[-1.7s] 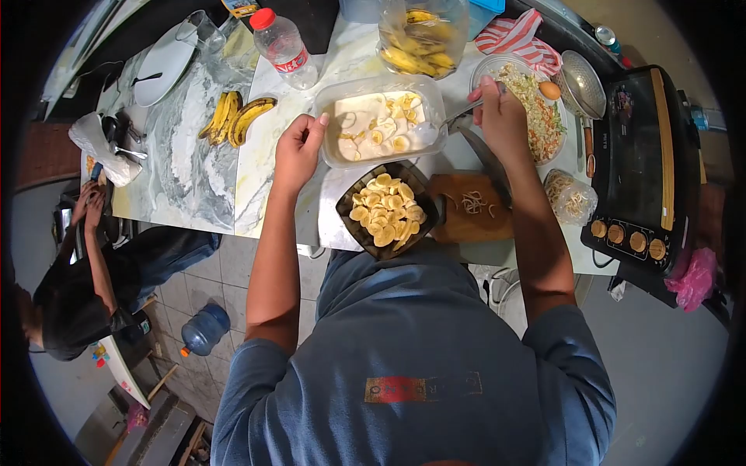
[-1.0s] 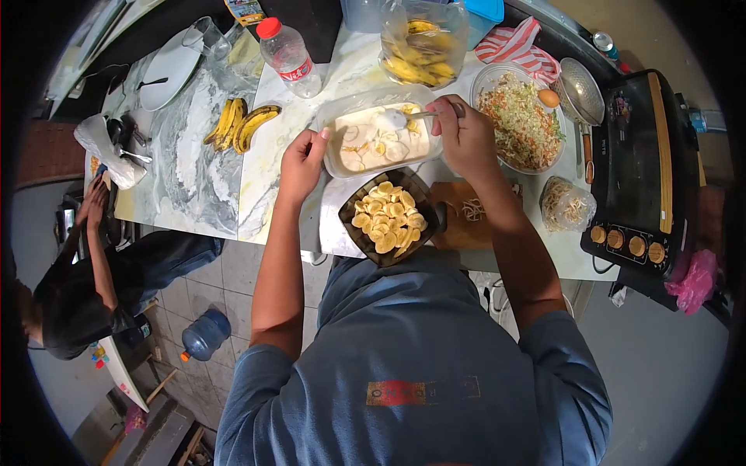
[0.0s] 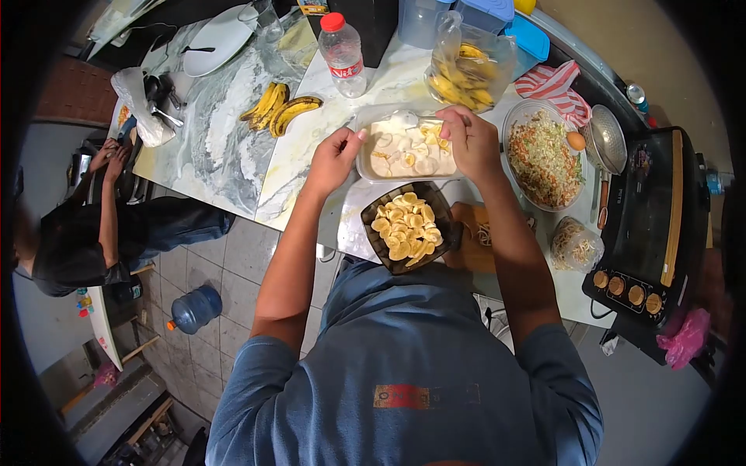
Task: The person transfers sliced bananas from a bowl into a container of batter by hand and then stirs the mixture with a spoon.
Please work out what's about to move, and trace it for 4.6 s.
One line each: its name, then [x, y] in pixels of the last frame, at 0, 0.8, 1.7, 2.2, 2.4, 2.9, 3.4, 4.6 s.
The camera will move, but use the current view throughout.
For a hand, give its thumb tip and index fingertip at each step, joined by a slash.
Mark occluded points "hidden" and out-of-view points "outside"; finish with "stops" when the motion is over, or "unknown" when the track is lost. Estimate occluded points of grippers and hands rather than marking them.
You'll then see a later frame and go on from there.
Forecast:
metal spoon: [422, 119] [421, 119] [475, 135] [425, 126] [418, 123] [423, 121] [479, 143] [474, 138]
right hand: [450, 113]/[441, 114] [464, 97]/[448, 112] [493, 139]/[488, 137] [442, 131]/[438, 125] [434, 122]/[427, 121] [477, 106]/[457, 118] [500, 145]/[491, 144] [492, 138]/[483, 137]

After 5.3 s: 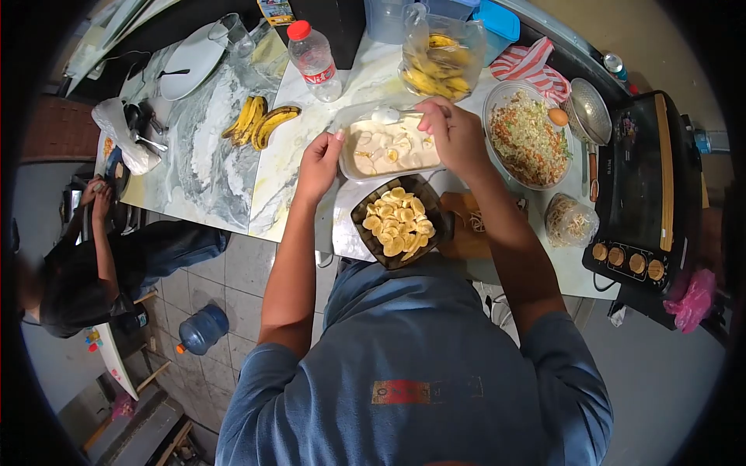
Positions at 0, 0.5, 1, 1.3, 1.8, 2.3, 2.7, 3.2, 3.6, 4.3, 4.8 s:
metal spoon: [401, 114] [391, 117] [425, 108] [456, 124] [450, 132] [448, 144] [427, 146] [459, 140] [449, 124] [440, 132] [452, 141]
right hand: [428, 109]/[420, 109] [420, 101]/[410, 110] [479, 93]/[458, 102] [486, 126]/[472, 128] [451, 160]/[455, 147] [466, 143]/[461, 137] [428, 156]/[432, 147] [488, 106]/[478, 128] [487, 114]/[471, 123] [440, 131]/[449, 129] [465, 119]/[463, 128]

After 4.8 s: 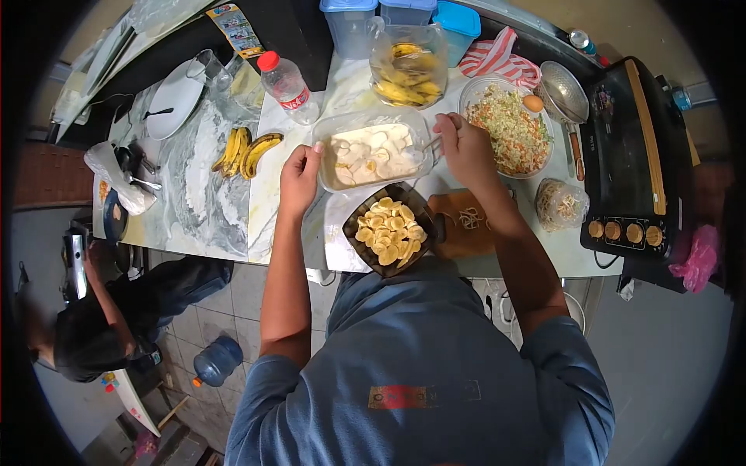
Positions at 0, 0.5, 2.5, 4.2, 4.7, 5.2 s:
metal spoon: [428, 144] [421, 144] [409, 141] [394, 146] [391, 147] [358, 151]
right hand: [436, 121]/[436, 130] [457, 112]/[444, 132] [426, 123]/[423, 129] [420, 130]/[414, 137] [418, 126]/[410, 136] [384, 131]/[377, 139]

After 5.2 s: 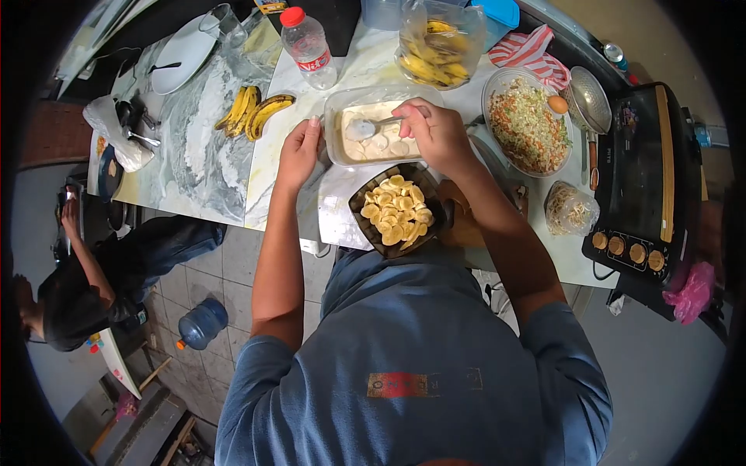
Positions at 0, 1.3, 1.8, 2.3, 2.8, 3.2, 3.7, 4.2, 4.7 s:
metal spoon: [378, 123] [383, 105] [417, 98] [428, 117] [385, 104] [385, 120] [389, 119] [388, 104] [401, 104]
left hand: [316, 119]/[323, 139] [318, 124]/[321, 144] [318, 124]/[321, 144] [318, 124]/[322, 147] [318, 124]/[322, 147] [314, 123]/[318, 144] [316, 124]/[319, 146] [317, 126]/[319, 146] [313, 132]/[317, 154]
right hand: [409, 106]/[399, 114] [405, 96]/[399, 101] [470, 78]/[451, 91] [459, 108]/[450, 112] [402, 103]/[399, 101] [426, 98]/[415, 104] [421, 111]/[412, 115] [397, 120]/[398, 109] [451, 89]/[432, 99]

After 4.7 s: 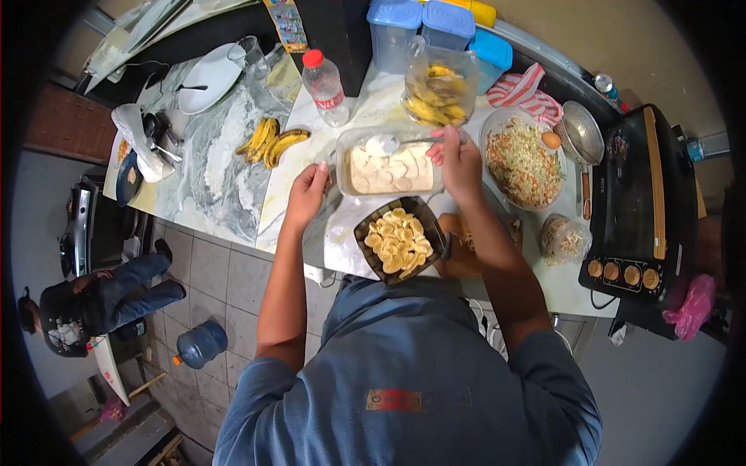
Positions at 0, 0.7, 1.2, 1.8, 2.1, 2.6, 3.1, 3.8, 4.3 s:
metal spoon: [403, 142] [435, 161] [426, 156] [449, 160] [444, 143] [430, 152] [443, 150] [437, 167] [398, 164]
left hand: [325, 164]/[328, 185] [337, 169]/[334, 188] [344, 163]/[337, 183] [342, 163]/[336, 183] [341, 162]/[336, 182] [340, 162]/[335, 184] [341, 161]/[336, 184] [342, 162]/[337, 183] [335, 159]/[330, 181]
right hand: [447, 128]/[431, 137] [460, 164]/[454, 162] [428, 150]/[432, 150] [483, 129]/[471, 149] [461, 136]/[457, 139] [452, 152]/[449, 150] [460, 143]/[456, 143] [454, 136]/[453, 152] [433, 141]/[424, 154]

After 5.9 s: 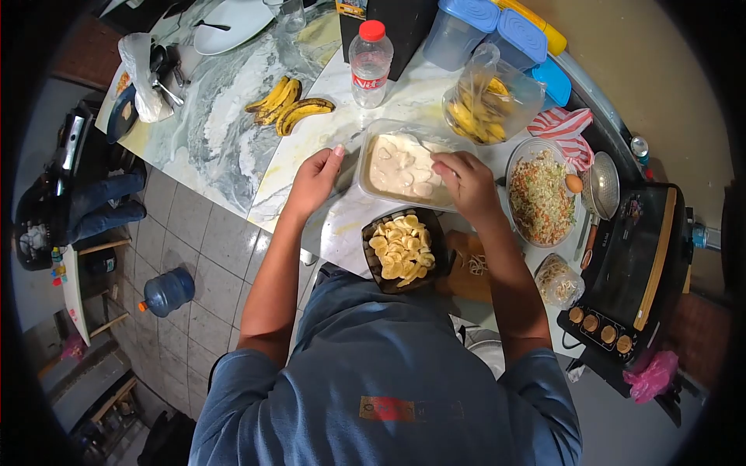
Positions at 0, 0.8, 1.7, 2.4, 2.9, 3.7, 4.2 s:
metal spoon: [424, 147] [414, 162] [430, 148] [431, 150] [409, 155] [465, 185] [477, 178]
left hand: [340, 147]/[336, 172] [345, 150]/[338, 177] [345, 155]/[340, 177] [342, 152]/[337, 173] [344, 151]/[336, 176] [362, 157]/[352, 176] [356, 151]/[344, 172]
right hand: [437, 166]/[437, 156] [445, 171]/[435, 168] [451, 155]/[447, 153] [475, 151]/[460, 155] [428, 169]/[426, 161] [477, 169]/[478, 169] [527, 156]/[507, 171]

